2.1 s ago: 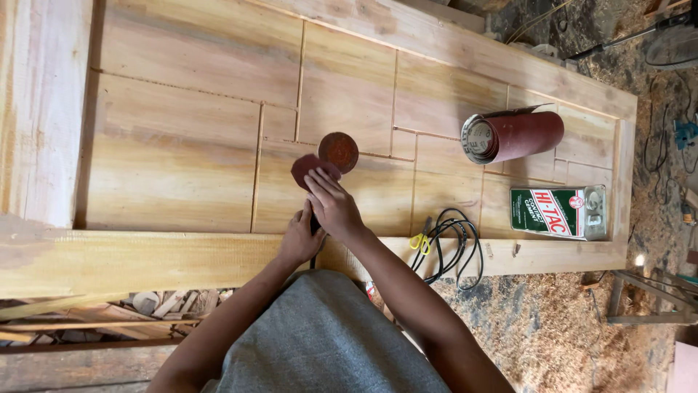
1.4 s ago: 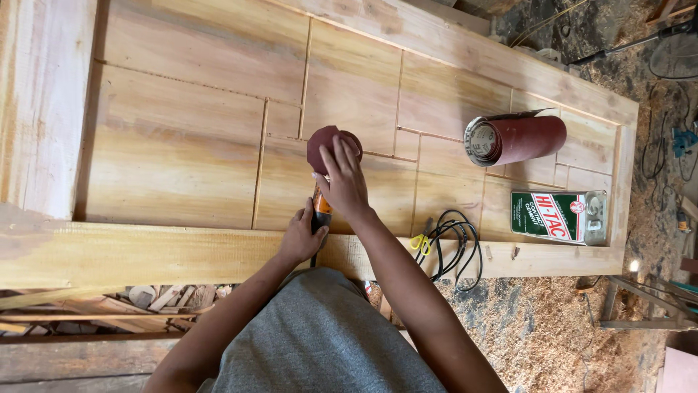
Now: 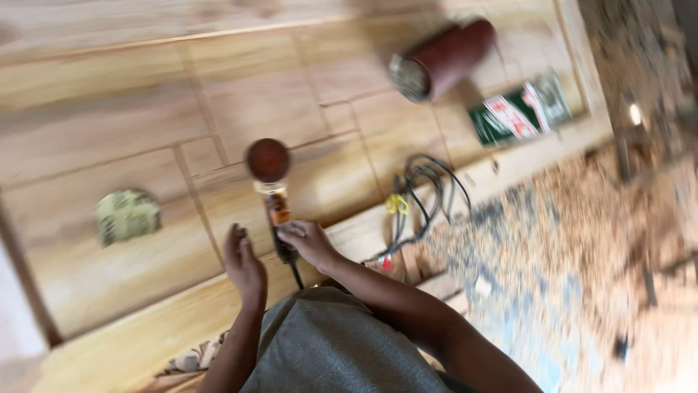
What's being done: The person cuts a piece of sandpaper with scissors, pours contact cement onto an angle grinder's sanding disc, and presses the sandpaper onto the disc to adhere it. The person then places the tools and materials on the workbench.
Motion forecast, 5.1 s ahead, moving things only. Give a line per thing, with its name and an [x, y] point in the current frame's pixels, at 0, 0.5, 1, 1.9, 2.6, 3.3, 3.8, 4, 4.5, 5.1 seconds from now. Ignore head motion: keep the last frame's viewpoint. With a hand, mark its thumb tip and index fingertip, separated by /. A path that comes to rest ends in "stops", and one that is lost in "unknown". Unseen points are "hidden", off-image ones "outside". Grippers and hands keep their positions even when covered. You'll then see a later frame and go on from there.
yellow-handled scissors: [397, 202] [397, 202] [398, 198] [417, 122] [488, 118] [518, 89] stops
small stick plug for the can: [495, 166] [495, 166] [495, 166] [498, 162] [597, 74] [563, 64] [562, 65] [561, 65] [563, 70] [565, 68]
left hand: [243, 237]/[232, 222] [412, 211]/[430, 205] [408, 204]/[401, 184] [431, 123]/[429, 119] [511, 118]/[504, 116] [541, 88]/[530, 76] stops
right hand: [276, 233]/[274, 234] [413, 211]/[412, 196] [488, 239]/[483, 248] [492, 170]/[498, 163] [595, 76]/[601, 64] [561, 65]/[567, 60] [564, 66]/[563, 62] [561, 67]/[564, 65] [560, 69]/[568, 68] [560, 69]/[562, 66]

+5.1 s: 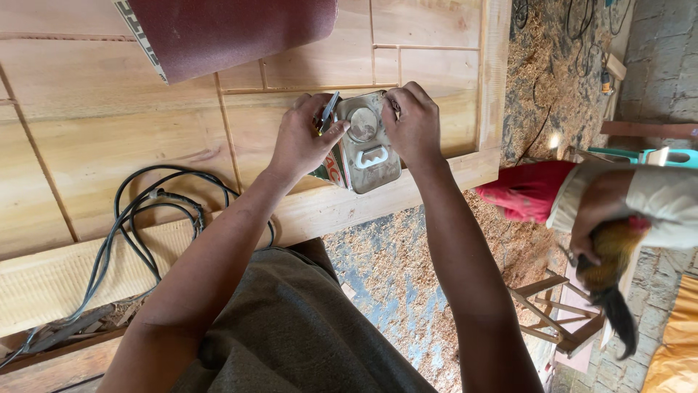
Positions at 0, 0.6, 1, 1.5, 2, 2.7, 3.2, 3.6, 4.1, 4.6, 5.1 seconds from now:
yellow-handled scissors: [327, 112] [328, 113] [328, 113] [329, 112] [329, 112] [329, 112] [312, 101] outside outside [181, 5] hidden
maroon sandpaper roll: [229, 29] [229, 29] [229, 29] [229, 29] [229, 29] [229, 29] [229, 29] [241, 1] [252, 3] [257, 14] [262, 40]
Hi-Tac contact cement can: [361, 143] [361, 143] [361, 143] [361, 143] [361, 143] [361, 143] [361, 143] [352, 139] [358, 138] [355, 136] [390, 158]
small stick plug for the can: [393, 103] [392, 98] [392, 95] hidden hidden hidden [379, 94] stops
left hand: [348, 127]/[334, 101] [347, 127]/[336, 105] [346, 127]/[336, 103] [347, 127]/[336, 104] [346, 127]/[336, 106] [348, 126]/[337, 106] [333, 112]/[314, 88] [255, 60]/outside [223, 26]/outside [238, 39]/outside [244, 68]/[201, 13]
right hand: [386, 101]/[388, 98] [386, 97]/[389, 96] [386, 94]/[390, 92] [397, 110]/[389, 97] [384, 98]/[388, 97] [391, 91]/[391, 104] [403, 119]/[403, 115] [373, 177]/[379, 170] [374, 178]/[381, 163] [372, 173]/[376, 163] [407, 184]/[414, 186]

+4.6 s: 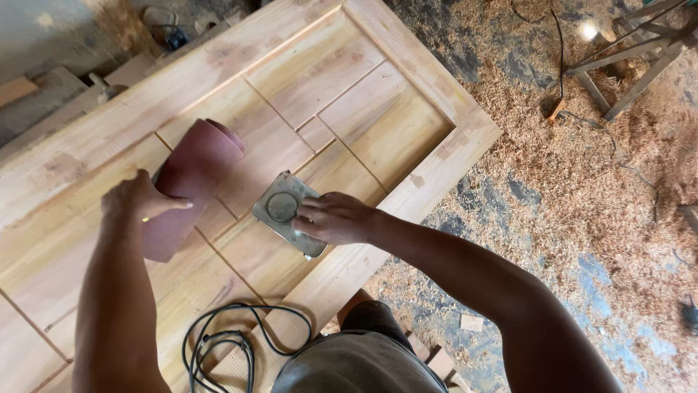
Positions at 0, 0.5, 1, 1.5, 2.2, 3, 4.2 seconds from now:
maroon sandpaper roll: [190, 188] [208, 198] [367, 170] [598, 68] outside outside outside
Hi-Tac contact cement can: [290, 215] [332, 210] [569, 214] [635, 172] outside outside outside
left hand: [188, 210]/[142, 178] [204, 223]/[163, 212] [361, 195]/[328, 197] [565, 101]/[534, 93] outside outside outside
right hand: [312, 235]/[309, 226] [345, 224]/[356, 220] [565, 207]/[565, 213] [638, 157]/[641, 175] outside outside outside

